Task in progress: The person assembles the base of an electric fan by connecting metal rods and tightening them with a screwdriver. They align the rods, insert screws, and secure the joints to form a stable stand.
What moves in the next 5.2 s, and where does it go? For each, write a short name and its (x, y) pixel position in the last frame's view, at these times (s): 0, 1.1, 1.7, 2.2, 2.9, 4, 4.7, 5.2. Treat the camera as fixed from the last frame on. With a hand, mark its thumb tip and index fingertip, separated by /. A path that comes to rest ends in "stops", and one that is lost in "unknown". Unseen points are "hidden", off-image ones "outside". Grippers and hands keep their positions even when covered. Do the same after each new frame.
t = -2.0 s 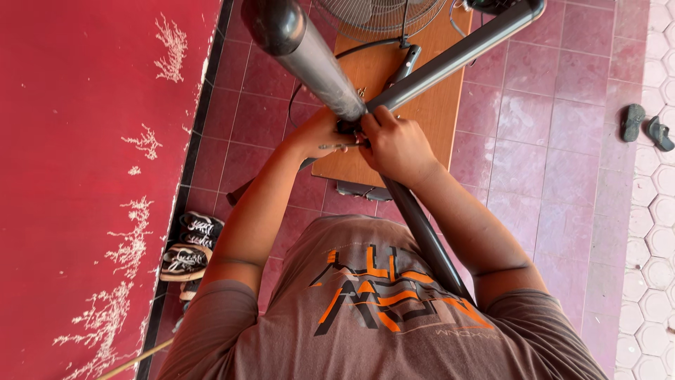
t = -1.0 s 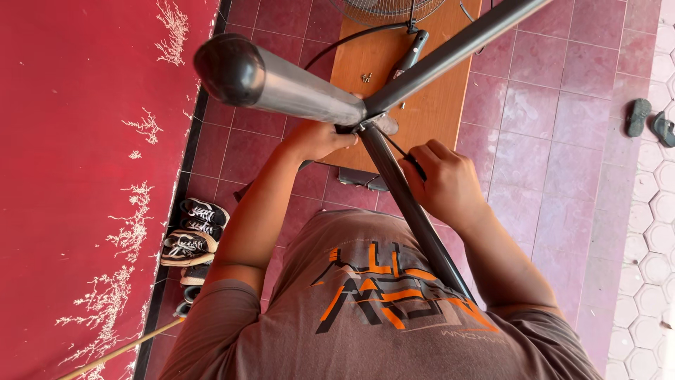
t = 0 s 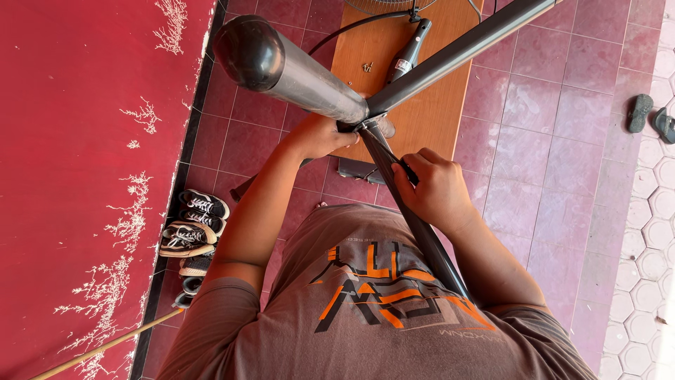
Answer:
grey metal fan stand with cross base: (368, 114) (365, 117) (364, 121) (362, 122) (368, 120) (360, 127) (343, 128) (330, 106)
black-handled screwdriver: (401, 165) (397, 164) (394, 173) (391, 172) (397, 171) (387, 181) (381, 171) (379, 139)
left hand: (357, 139)/(369, 100) (356, 142)/(364, 103) (352, 147)/(361, 108) (353, 147)/(359, 106) (328, 116)/(309, 81) (350, 149)/(356, 110) (341, 148)/(347, 117) (338, 105)/(316, 67)
right hand: (395, 166)/(403, 167) (385, 166)/(407, 170) (385, 177)/(403, 177) (383, 175)/(404, 179) (387, 174)/(408, 181) (386, 191)/(395, 186) (391, 171)/(399, 167) (377, 151)/(391, 139)

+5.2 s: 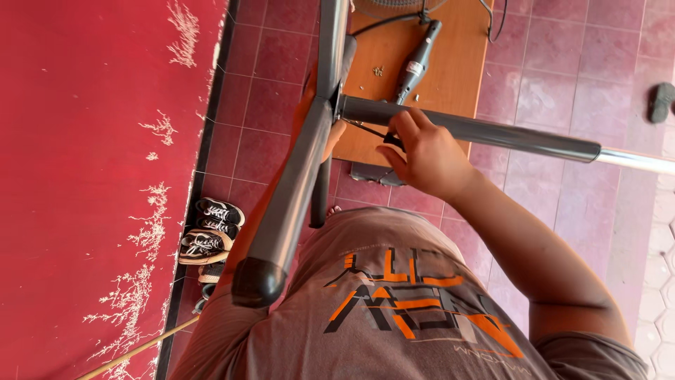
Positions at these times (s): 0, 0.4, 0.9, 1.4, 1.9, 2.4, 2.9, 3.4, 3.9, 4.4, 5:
grey metal fan stand with cross base: (337, 107) (335, 100) (331, 108) (329, 101) (323, 98) (325, 103) (331, 109) (328, 105) (342, 158) (341, 166) (345, 154)
black-handled screwdriver: (386, 137) (389, 126) (385, 129) (383, 123) (379, 126) (379, 124) (385, 126) (377, 129) (387, 186) (391, 191) (403, 171)
left hand: (345, 106)/(322, 69) (328, 90)/(317, 55) (333, 83)/(324, 71) (317, 74)/(319, 54) (299, 82)/(308, 56) (324, 98)/(310, 63) (327, 104)/(315, 66) (311, 91)/(319, 58) (344, 154)/(334, 116) (340, 163)/(337, 131) (352, 159)/(337, 107)
right hand: (385, 150)/(398, 137) (388, 138)/(397, 131) (388, 134)/(396, 125) (387, 123)/(395, 122) (379, 132)/(381, 118) (387, 133)/(387, 129) (390, 125)/(395, 123) (374, 133)/(384, 125) (391, 186)/(396, 183) (392, 196)/(399, 189) (389, 172)/(403, 177)

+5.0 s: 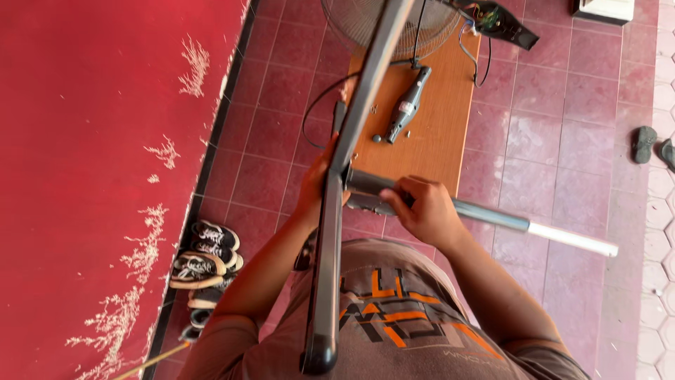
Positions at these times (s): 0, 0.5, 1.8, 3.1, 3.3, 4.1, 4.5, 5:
grey metal fan stand with cross base: (343, 177) (346, 156) (345, 155) stops
black-handled screwdriver: (399, 194) (394, 188) (388, 179) (392, 174) (385, 169) (392, 177) (395, 178) (387, 176)
left hand: (350, 182)/(336, 134) (336, 137)/(343, 109) (332, 134)/(346, 117) (320, 136)/(332, 109) (323, 140)/(334, 111) (323, 146)/(337, 119) (350, 154)/(336, 116) (322, 141)/(335, 112)
right hand: (385, 195)/(399, 200) (389, 192)/(400, 182) (385, 188)/(391, 185) (383, 183)/(400, 183) (388, 174)/(393, 154) (406, 177)/(405, 175) (391, 187)/(400, 177) (389, 179)/(404, 189)

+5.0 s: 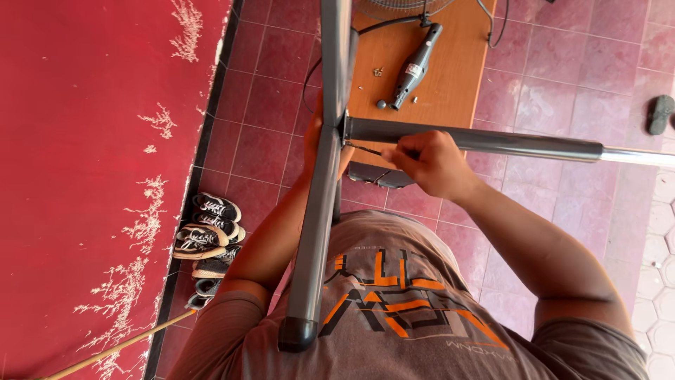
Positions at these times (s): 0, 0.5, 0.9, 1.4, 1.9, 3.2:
grey metal fan stand with cross base: (341, 128) (337, 127) (341, 133) (335, 133) (337, 127) (349, 110)
black-handled screwdriver: (388, 154) (391, 157) (390, 149) (390, 157) (385, 153) (390, 139)
left hand: (320, 116)/(333, 84) (314, 119)/(332, 88) (337, 123)/(335, 88) (327, 128)/(328, 97) (318, 117)/(331, 93) (343, 89)/(352, 61)
right hand: (389, 158)/(405, 168) (383, 163)/(400, 160) (397, 150)/(401, 138) (383, 167)/(403, 166) (396, 162)/(392, 151) (388, 143)/(398, 135)

